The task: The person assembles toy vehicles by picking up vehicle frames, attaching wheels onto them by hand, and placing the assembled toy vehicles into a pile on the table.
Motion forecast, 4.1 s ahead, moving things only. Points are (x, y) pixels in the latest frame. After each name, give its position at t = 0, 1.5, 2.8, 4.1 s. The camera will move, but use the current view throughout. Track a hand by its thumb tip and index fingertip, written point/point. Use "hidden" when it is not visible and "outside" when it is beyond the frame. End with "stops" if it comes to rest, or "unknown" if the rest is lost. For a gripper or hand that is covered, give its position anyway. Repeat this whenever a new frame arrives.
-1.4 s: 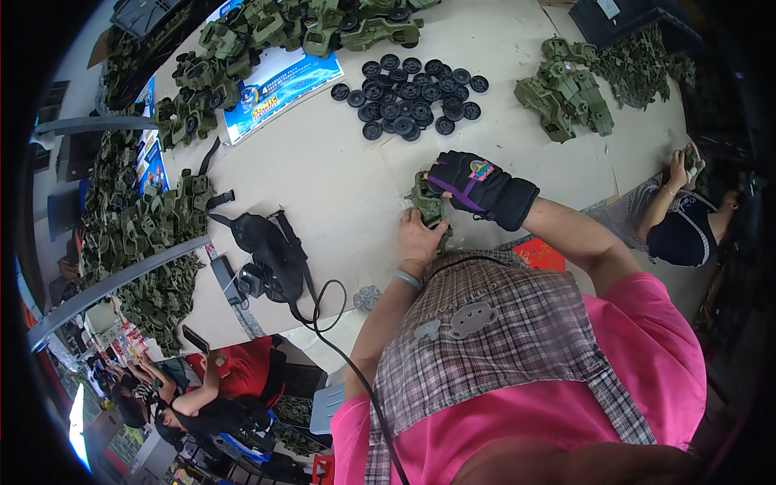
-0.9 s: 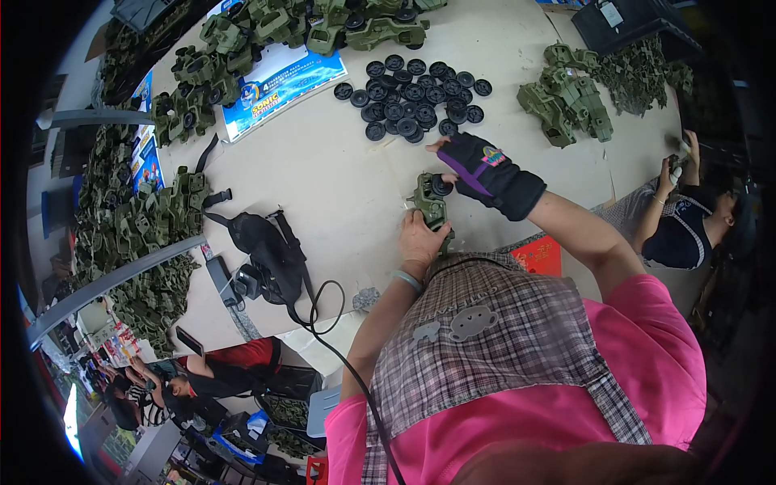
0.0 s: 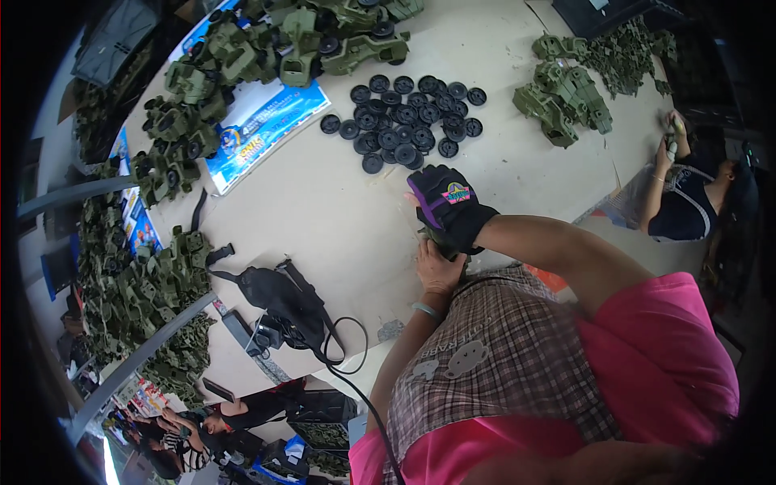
black toy wheel: hidden (415, 234) (401, 223) hidden
left hand: (464, 253)/(433, 236) (436, 256)/(422, 230) (418, 259)/(421, 223) (443, 256)/(441, 230)
right hand: (412, 197)/(420, 190) (470, 243)/(455, 223) (449, 261)/(439, 234) (554, 141)/(563, 117)

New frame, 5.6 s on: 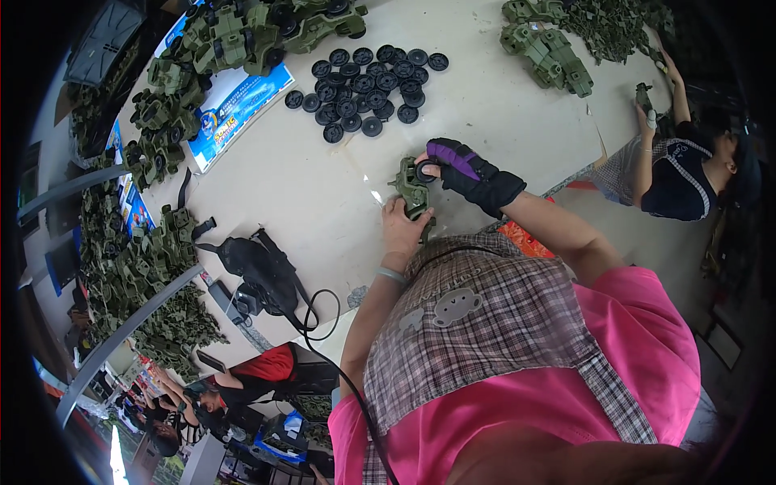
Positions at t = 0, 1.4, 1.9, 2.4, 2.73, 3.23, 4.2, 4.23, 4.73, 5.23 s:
green toy vehicle frame: (413, 194) (410, 199) (399, 193) (403, 195) (407, 204) (405, 209) (393, 202) (395, 201) (413, 204) (401, 196)
black toy wheel: (426, 171) hidden (372, 173) (358, 188) (365, 206) (380, 198) (376, 208) (375, 208) hidden hidden
black toy wheel: (415, 98) (415, 98) (415, 96) (450, 153) (426, 188) hidden hidden hidden (416, 181) hidden
black toy wheel: hidden hidden hidden (408, 96) (408, 96) (408, 96) (408, 96) (408, 96) (408, 96) (420, 114)
left hand: (430, 211)/(404, 202) (438, 211)/(414, 199) (416, 193)/(402, 197) (398, 212)/(395, 178) (408, 219)/(395, 195) (412, 208)/(402, 188) (406, 210)/(400, 199) (406, 209)/(400, 198) (418, 213)/(401, 197) (409, 204)/(388, 193)
right hand: (424, 168)/(421, 164) (383, 155)/(396, 148) (415, 90)/(415, 82) (459, 162)/(451, 148) (436, 198)/(427, 181) (434, 202)/(419, 181) (403, 195)/(404, 180) (404, 192)/(404, 177) (415, 140)/(408, 122) (427, 132)/(415, 109)

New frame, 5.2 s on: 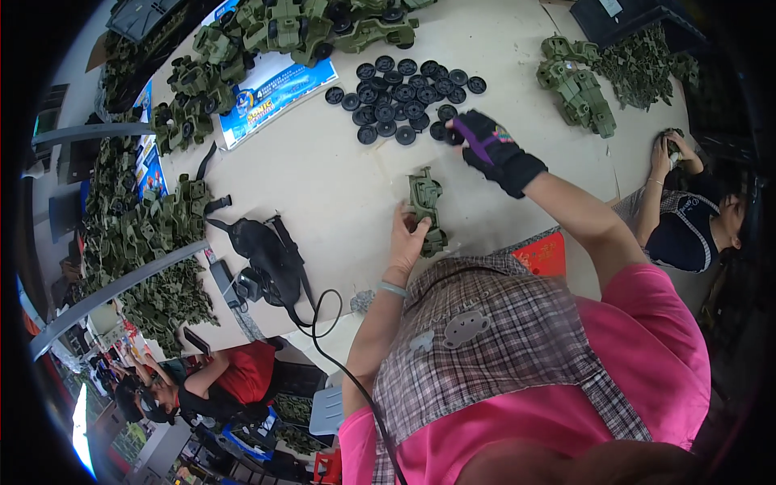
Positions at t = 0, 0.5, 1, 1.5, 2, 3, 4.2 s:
green toy vehicle frame: (424, 209) (424, 210) (424, 225) (427, 228) (405, 211) (428, 226) (425, 223)
black toy wheel: (453, 133) (435, 196) (420, 196) (406, 196) (394, 196) (404, 217) (414, 221)
black toy wheel: (439, 130) (439, 130) (439, 130) (439, 130) (434, 135) (456, 215) hidden
left hand: (428, 219)/(408, 206) (447, 229)/(407, 193) (449, 231)/(415, 199) (449, 240)/(422, 209) (426, 213)/(384, 209) (421, 240)/(415, 215) (425, 232)/(423, 216)
right hand: (457, 151)/(449, 128) (445, 205)/(427, 185) (411, 208)/(398, 195) (405, 210)/(401, 199) (437, 149)/(436, 133) (465, 223)/(451, 206) (437, 216)/(436, 196)

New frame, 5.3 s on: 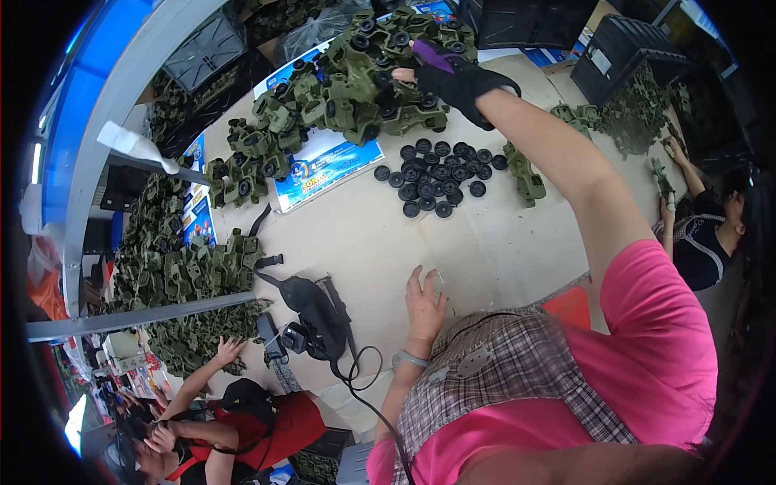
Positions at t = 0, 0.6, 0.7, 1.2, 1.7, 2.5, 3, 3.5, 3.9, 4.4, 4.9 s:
green toy vehicle frame: (525, 173) (523, 167) (530, 179) (475, 249) (474, 264) (475, 275) (471, 278) (478, 282) (477, 285) (475, 283) (471, 274)
black toy wheel: (500, 161) (500, 161) (500, 161) (500, 161) (508, 219) (509, 221) (496, 262) (499, 275) (498, 280) (497, 287) (495, 295)
left hand: (442, 294)/(432, 270) (465, 288)/(462, 265) (475, 281)/(469, 258) (488, 278)/(453, 243) (464, 285)/(469, 251) (468, 290)/(465, 261) (464, 288)/(459, 267) (464, 291)/(465, 270) (464, 284)/(465, 272) (462, 285)/(465, 268) (468, 278)/(428, 263)
right hand: (404, 82)/(410, 56) (527, 196)/(537, 182) (526, 210)/(536, 197) (510, 182)/(508, 165) (517, 215)/(514, 211) (513, 225)/(512, 205) (505, 271)/(493, 257) (497, 272)/(492, 253) (479, 283)/(482, 267) (479, 276)/(485, 258) (476, 201)/(478, 189)

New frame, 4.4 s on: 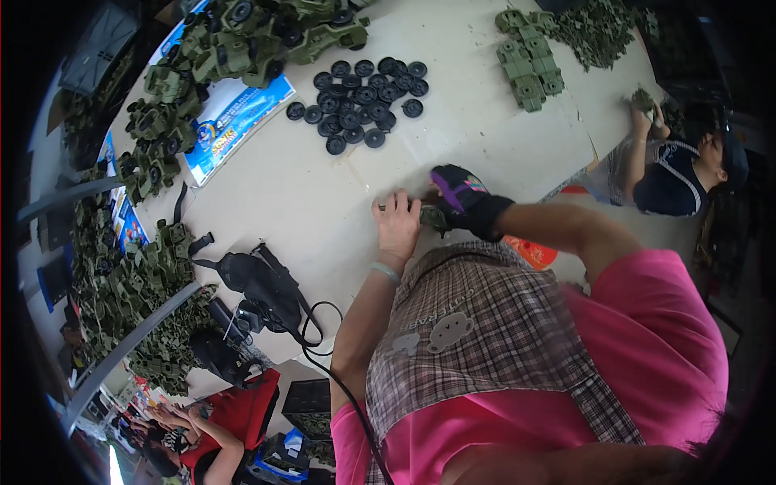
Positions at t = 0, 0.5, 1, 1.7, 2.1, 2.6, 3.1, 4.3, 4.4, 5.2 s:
green toy vehicle frame: (427, 216) (421, 206) (413, 206) (412, 208) (421, 226) (421, 217) (431, 225) (425, 204) stops
black toy wheel: (453, 219) (453, 228) (440, 242) (438, 243) (441, 246) (441, 243) (402, 245) hidden hidden hidden
black toy wheel: (412, 108) (413, 107) (434, 163) (419, 191) (420, 192) (421, 192) (423, 192) hidden hidden hidden
black toy wheel: (418, 87) (418, 87) (418, 87) (418, 87) (418, 87) (418, 87) (418, 87) (450, 183) (448, 185) hidden
left hand: (412, 218)/(413, 199) (418, 211)/(370, 201) (434, 222)/(387, 196) (435, 220)/(387, 193) (440, 223)/(412, 205) (438, 218)/(392, 189) (396, 205)/(397, 195) (422, 223)/(407, 202) (422, 222)/(407, 202) (418, 221)/(417, 196)
right hand: (431, 210)/(436, 187) (417, 121)/(417, 107) (437, 162)/(429, 156) (412, 175)/(409, 157) (388, 195)/(387, 184) (389, 156)/(398, 156) (432, 183)/(428, 182) (449, 182)/(445, 178) (448, 185)/(442, 179) (429, 200)/(416, 186)

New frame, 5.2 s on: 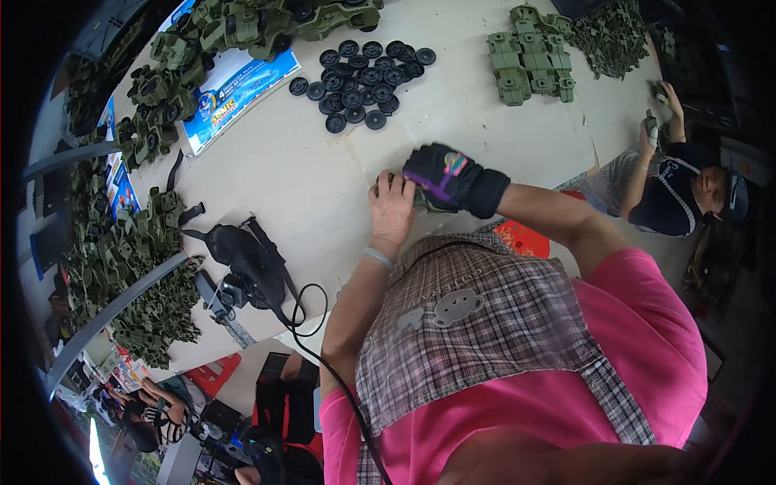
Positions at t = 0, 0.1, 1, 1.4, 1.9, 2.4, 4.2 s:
green toy vehicle frame: (421, 196) (418, 196) (401, 194) (399, 187) (403, 190) (405, 195) (195, 44)
black toy wheel: (415, 69) (415, 69) (415, 69) (422, 72) (408, 167) hidden hidden
left hand: (409, 208)/(410, 183) (408, 206)/(410, 182) (376, 198)/(391, 157) (416, 194)/(364, 174) (421, 200)/(379, 170) (423, 200)/(385, 172) (339, 236)/(307, 229)
right hand: (422, 187)/(410, 172) (418, 194)/(407, 178) (438, 128)/(441, 110) (424, 77)/(420, 63) (408, 166)/(403, 158) (386, 169)/(377, 157) (203, 54)/(216, 46)

